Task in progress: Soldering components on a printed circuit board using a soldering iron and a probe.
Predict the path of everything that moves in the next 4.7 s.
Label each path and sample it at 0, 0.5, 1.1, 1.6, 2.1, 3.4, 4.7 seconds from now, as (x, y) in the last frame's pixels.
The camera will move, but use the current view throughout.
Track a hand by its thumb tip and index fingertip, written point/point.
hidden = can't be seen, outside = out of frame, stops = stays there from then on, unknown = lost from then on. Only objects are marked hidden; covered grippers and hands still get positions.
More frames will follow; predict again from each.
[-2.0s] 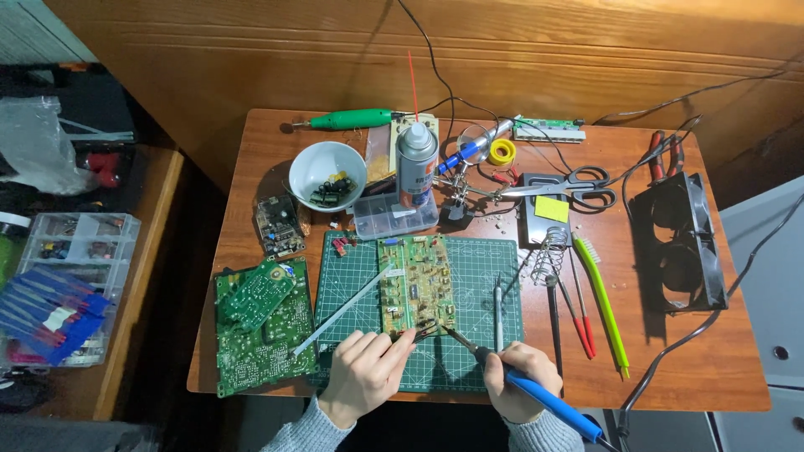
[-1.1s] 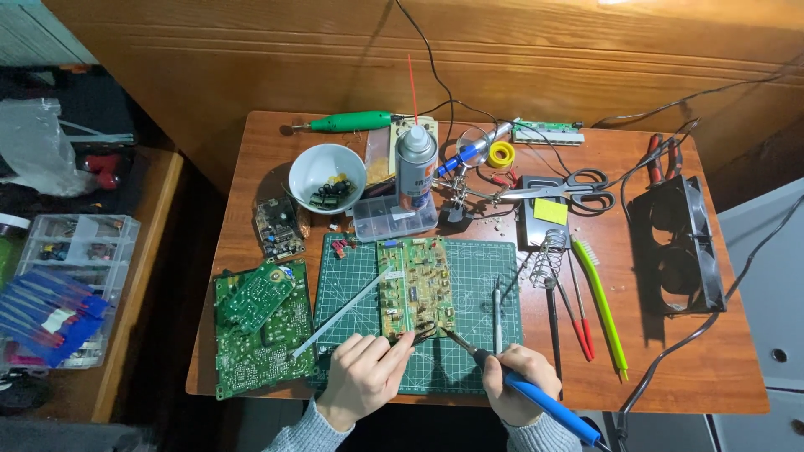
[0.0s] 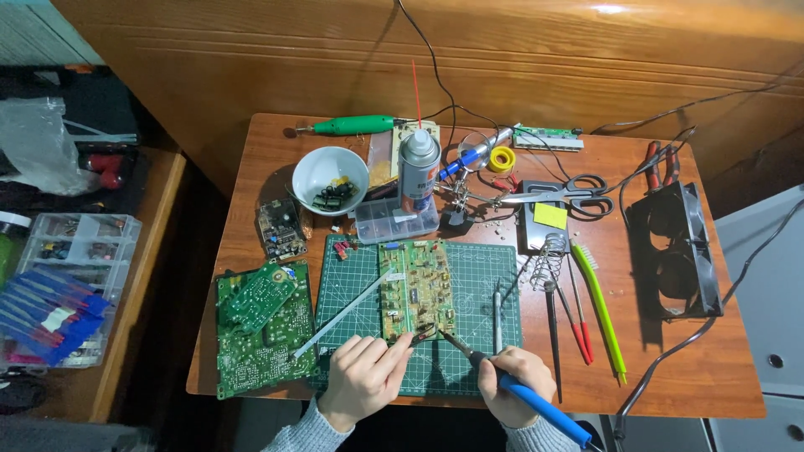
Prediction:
blue-handled soldering iron: (511, 384) (508, 386) (501, 390) stops
right hand: (484, 360)/(490, 365) (479, 361)/(486, 369) (476, 367)/(483, 372) (472, 370)/(478, 374) (471, 372)/(476, 377) (479, 373)/(482, 378) (481, 373)/(484, 379)

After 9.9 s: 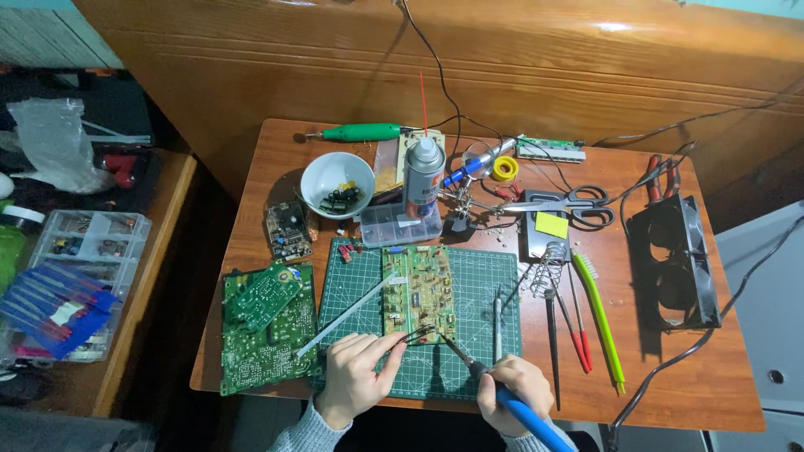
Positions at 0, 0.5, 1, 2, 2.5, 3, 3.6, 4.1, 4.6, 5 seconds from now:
blue-handled soldering iron: (504, 394) (509, 396) (509, 392) (516, 382) (509, 383) (508, 387) (508, 390) (521, 389) (514, 391) (514, 391)
right hand: (485, 370)/(486, 379) (489, 369)/(491, 376) (487, 367)/(492, 373) (493, 352)/(498, 363) (486, 356)/(489, 368) (487, 360)/(490, 369) (485, 365)/(489, 373) (499, 361)/(501, 366) (491, 364)/(495, 372) (491, 365)/(496, 373)

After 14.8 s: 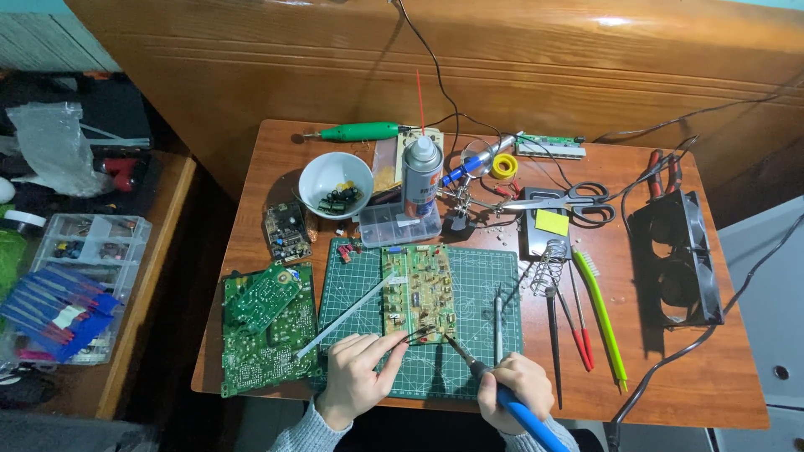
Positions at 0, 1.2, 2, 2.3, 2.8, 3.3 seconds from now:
blue-handled soldering iron: (504, 395) (506, 392) (508, 390) (517, 384) (502, 388) (522, 387)
black tweezers: (412, 335) (409, 331) (402, 339) (393, 333) (402, 331) (419, 332)
left hand: (405, 345)/(407, 334) (402, 342)/(403, 330) (402, 344)/(398, 340) (389, 337)/(387, 341) (420, 341)/(400, 317) (434, 351)/(405, 338)
right hand: (486, 369)/(488, 380) (487, 364)/(490, 375) (488, 363)/(491, 374) (491, 353)/(497, 366) (482, 364)/(484, 370) (500, 368)/(504, 358)

